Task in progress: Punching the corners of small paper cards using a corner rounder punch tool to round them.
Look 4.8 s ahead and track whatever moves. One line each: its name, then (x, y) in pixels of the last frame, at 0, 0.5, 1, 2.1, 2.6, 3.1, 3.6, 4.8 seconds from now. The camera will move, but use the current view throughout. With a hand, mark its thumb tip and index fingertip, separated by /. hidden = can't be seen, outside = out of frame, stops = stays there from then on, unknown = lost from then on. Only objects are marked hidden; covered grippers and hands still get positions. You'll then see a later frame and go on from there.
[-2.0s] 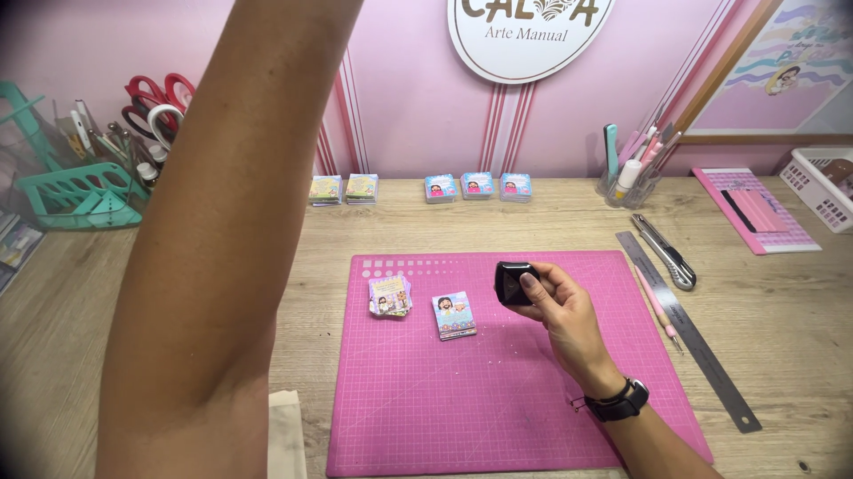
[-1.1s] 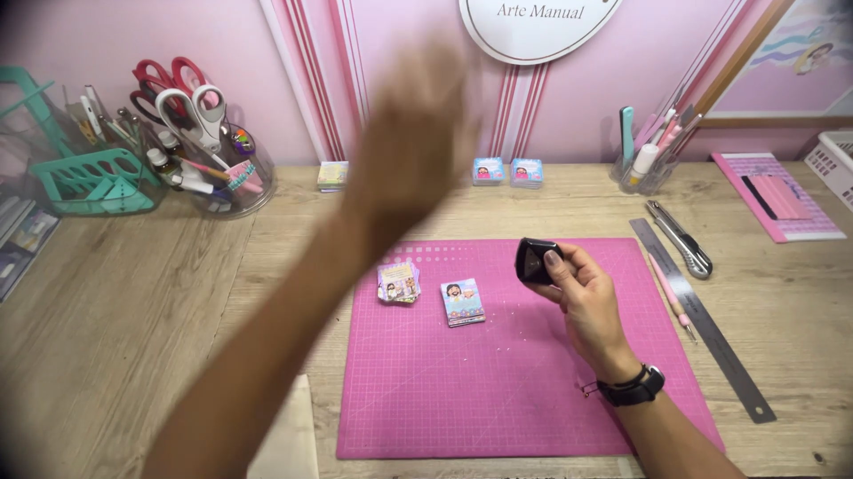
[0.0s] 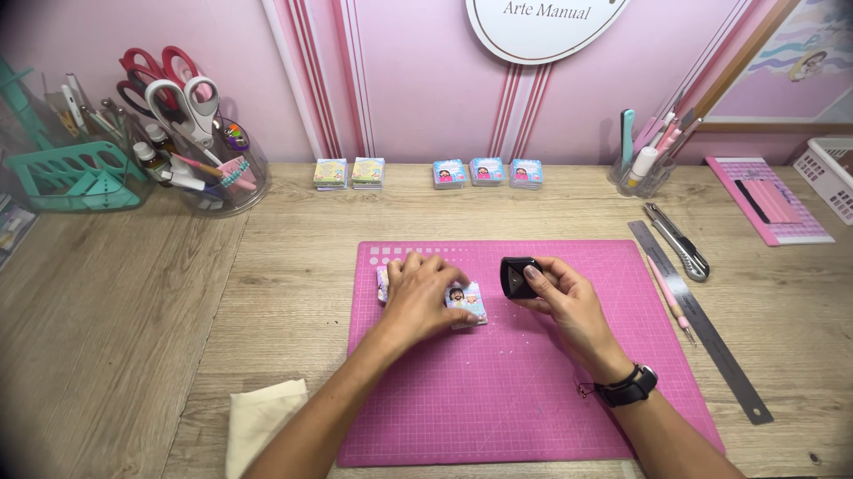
blue card with bearded figure: (464, 302) (462, 303) (480, 288) (470, 278) (481, 289) (481, 289) (475, 289) (404, 269)
left hand: (469, 318)/(464, 286) (464, 318)/(456, 287) (472, 280)/(460, 266) (474, 280)/(479, 243) (485, 289)/(483, 267) (484, 286)/(478, 264) (485, 290)/(470, 261) (410, 263)/(419, 228)
right hand: (529, 272)/(522, 263) (527, 273)/(519, 264) (513, 281)/(505, 269) (537, 267)/(525, 260) (521, 276)/(510, 266) (521, 274)/(509, 267) (518, 277)/(506, 269) (536, 266)/(524, 259)

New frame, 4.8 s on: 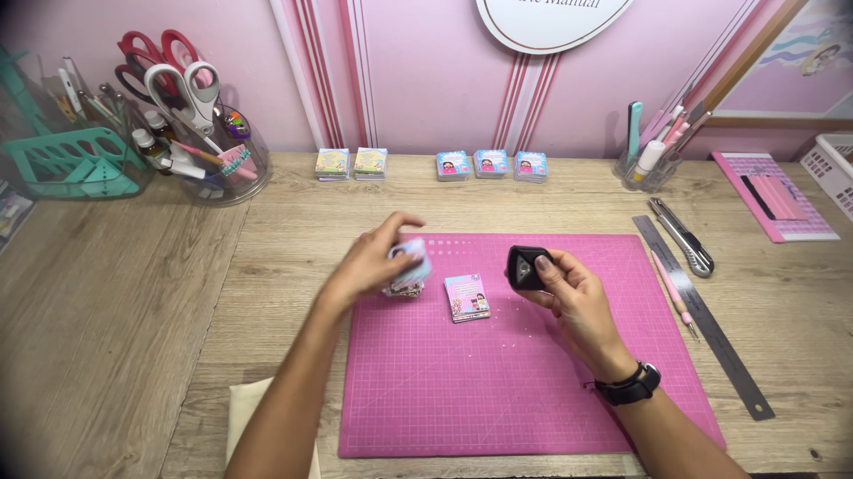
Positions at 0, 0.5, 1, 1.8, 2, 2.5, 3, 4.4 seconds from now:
blue card with bearded figure: (411, 259) (403, 276) stops
pink and turquoise text card: (467, 294) (467, 294) (467, 294) (468, 287) (482, 265) (493, 273) (487, 270) (490, 278)
left hand: (413, 255)/(423, 219) (413, 311)/(434, 264) (432, 303)/(438, 276) (463, 285)/(462, 268) (473, 269)/(463, 244) (485, 281)/(483, 246) (476, 275)/(488, 239) (490, 278)/(478, 244)
right hand: (541, 259)/(529, 252) (538, 263)/(525, 256) (536, 263)/(525, 255) (534, 265)/(523, 258) (534, 265)/(523, 259) (527, 267)/(517, 257) (537, 259)/(526, 252) (524, 270)/(515, 259)

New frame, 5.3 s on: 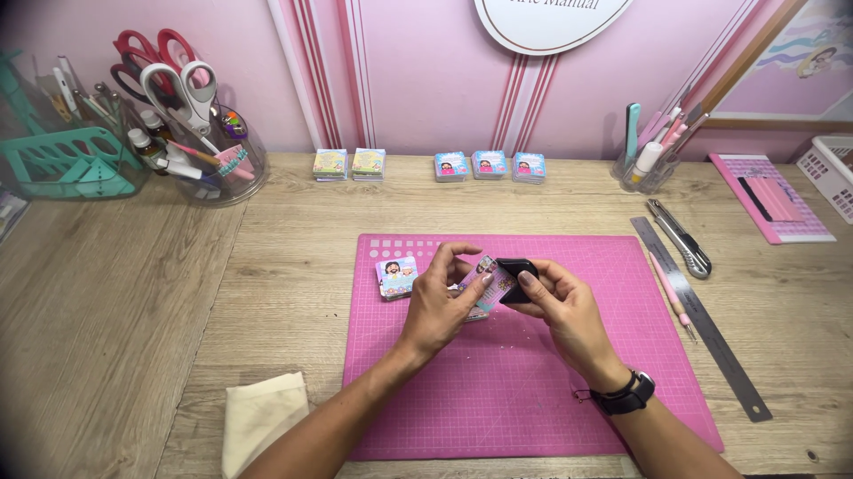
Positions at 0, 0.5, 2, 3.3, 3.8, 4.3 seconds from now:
black corner rounder punch: (517, 281) (534, 263) (524, 273) (525, 273) (522, 275) (518, 279)
pink and turquoise text card: (486, 283) (445, 255) (394, 275) stops
lilac card with two small figures: (464, 294) (464, 294) (477, 278) (489, 280) (492, 277) (486, 283)
left hand: (485, 276)/(475, 251) (447, 244)/(457, 232) (464, 277)/(463, 253) (482, 284)/(475, 243) (487, 280)/(484, 258) (479, 275)/(482, 242)
right hand: (521, 272)/(511, 261) (547, 257)/(536, 250) (533, 267)/(523, 258) (534, 266)/(522, 260) (528, 270)/(517, 260) (526, 271)/(514, 261)

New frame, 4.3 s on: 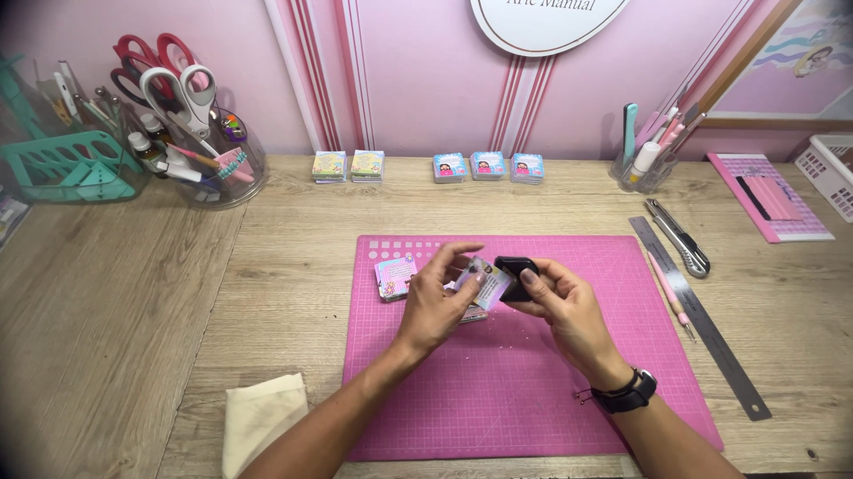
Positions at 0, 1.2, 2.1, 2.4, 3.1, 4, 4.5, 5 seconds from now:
lilac card with two small figures: (484, 283) (483, 284) hidden hidden (395, 278) stops
purple card with green grass picture: hidden hidden (462, 286) (461, 282) (488, 275) stops
left hand: (477, 275)/(480, 242) (491, 285)/(471, 262) (455, 296)/(448, 271) (454, 279)/(448, 266) (489, 283)/(480, 255) (491, 284)/(482, 264) (480, 280)/(484, 239) (483, 278)/(484, 254)

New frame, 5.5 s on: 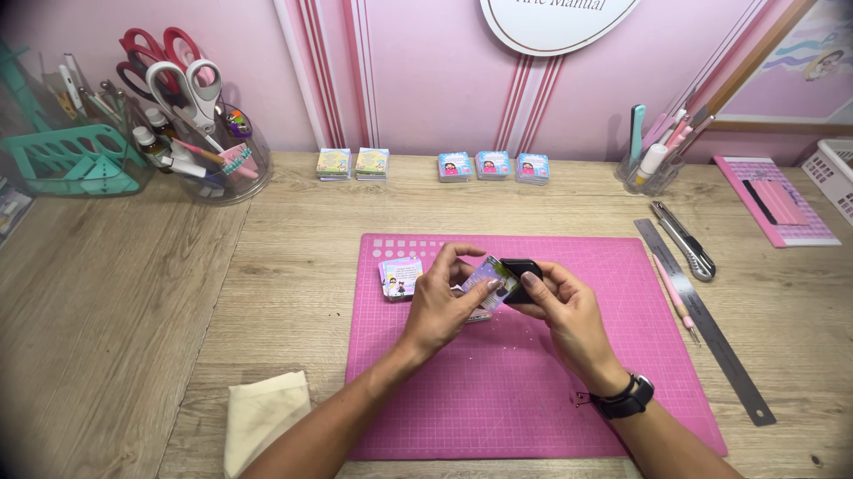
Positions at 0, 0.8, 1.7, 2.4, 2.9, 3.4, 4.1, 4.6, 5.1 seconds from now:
black corner rounder punch: (520, 281) (530, 272) (521, 278) (529, 274) (523, 279) (522, 279) (528, 274) (520, 282) (534, 267)
purple card with green grass picture: (489, 285) (411, 280) (398, 277) (398, 277) (398, 277) (398, 277) (398, 277) (398, 277) hidden
pink card with dark-haired girl: hidden (467, 292) (485, 268) (485, 280) (494, 281) (490, 287) (485, 279) (492, 285) (442, 257)
left hand: (490, 282)/(479, 253) (423, 270)/(424, 238) (472, 268)/(461, 248) (481, 277)/(491, 247) (491, 277)/(477, 258) (496, 285)/(493, 252) (483, 275)/(489, 245) (497, 288)/(479, 264) (429, 236)/(449, 232)
right hand: (525, 274)/(515, 262) (540, 264)/(531, 257) (527, 269)/(518, 262) (539, 266)/(527, 259) (529, 272)/(520, 262) (532, 273)/(522, 260) (540, 267)/(528, 258) (527, 274)/(518, 263) (547, 260)/(535, 254)

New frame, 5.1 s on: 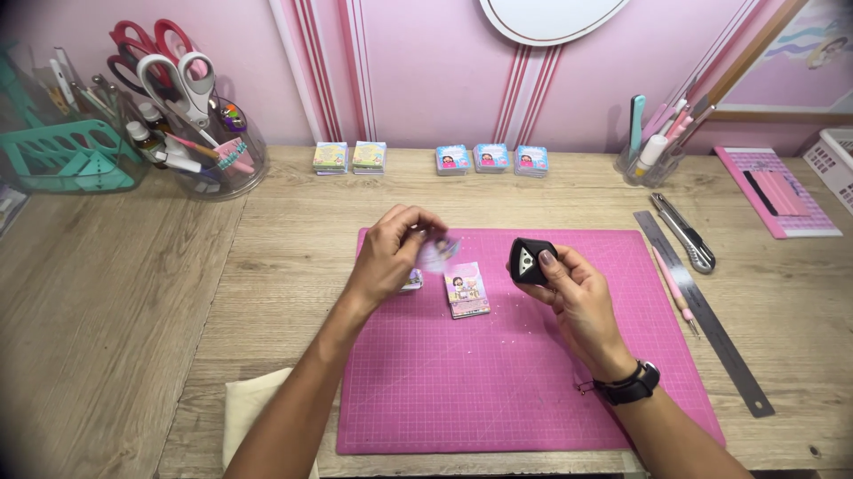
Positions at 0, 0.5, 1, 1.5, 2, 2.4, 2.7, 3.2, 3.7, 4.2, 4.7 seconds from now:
black corner rounder punch: (532, 261) (525, 268) (526, 267) (519, 273) (520, 269) (521, 270) (527, 263) (522, 273) (522, 272) (520, 273) (528, 266)
pink card with dark-haired girl: (439, 251) (408, 276) (402, 274) (396, 272) stops
pink card with table scene: (464, 285) (464, 285) (465, 280) (490, 271) (492, 264) (491, 266) (481, 258) (492, 274) (478, 276) (481, 272) (489, 266)
left hand: (426, 230)/(446, 225) (421, 252)/(430, 235) (454, 281)/(456, 264) (484, 274)/(475, 248) (487, 275)/(478, 243) (494, 279)/(481, 246) (478, 268)/(466, 222) (488, 274)/(482, 247) (478, 268)/(492, 235) (490, 272)/(476, 243) (491, 276)/(490, 237)
right hand: (545, 253)/(533, 247) (535, 260)/(525, 251) (536, 260)/(526, 251) (523, 264)/(514, 255) (528, 263)/(515, 255) (526, 265)/(515, 256) (541, 257)/(526, 251) (528, 266)/(516, 254) (534, 264)/(521, 256) (530, 264)/(518, 252) (537, 258)/(524, 251)

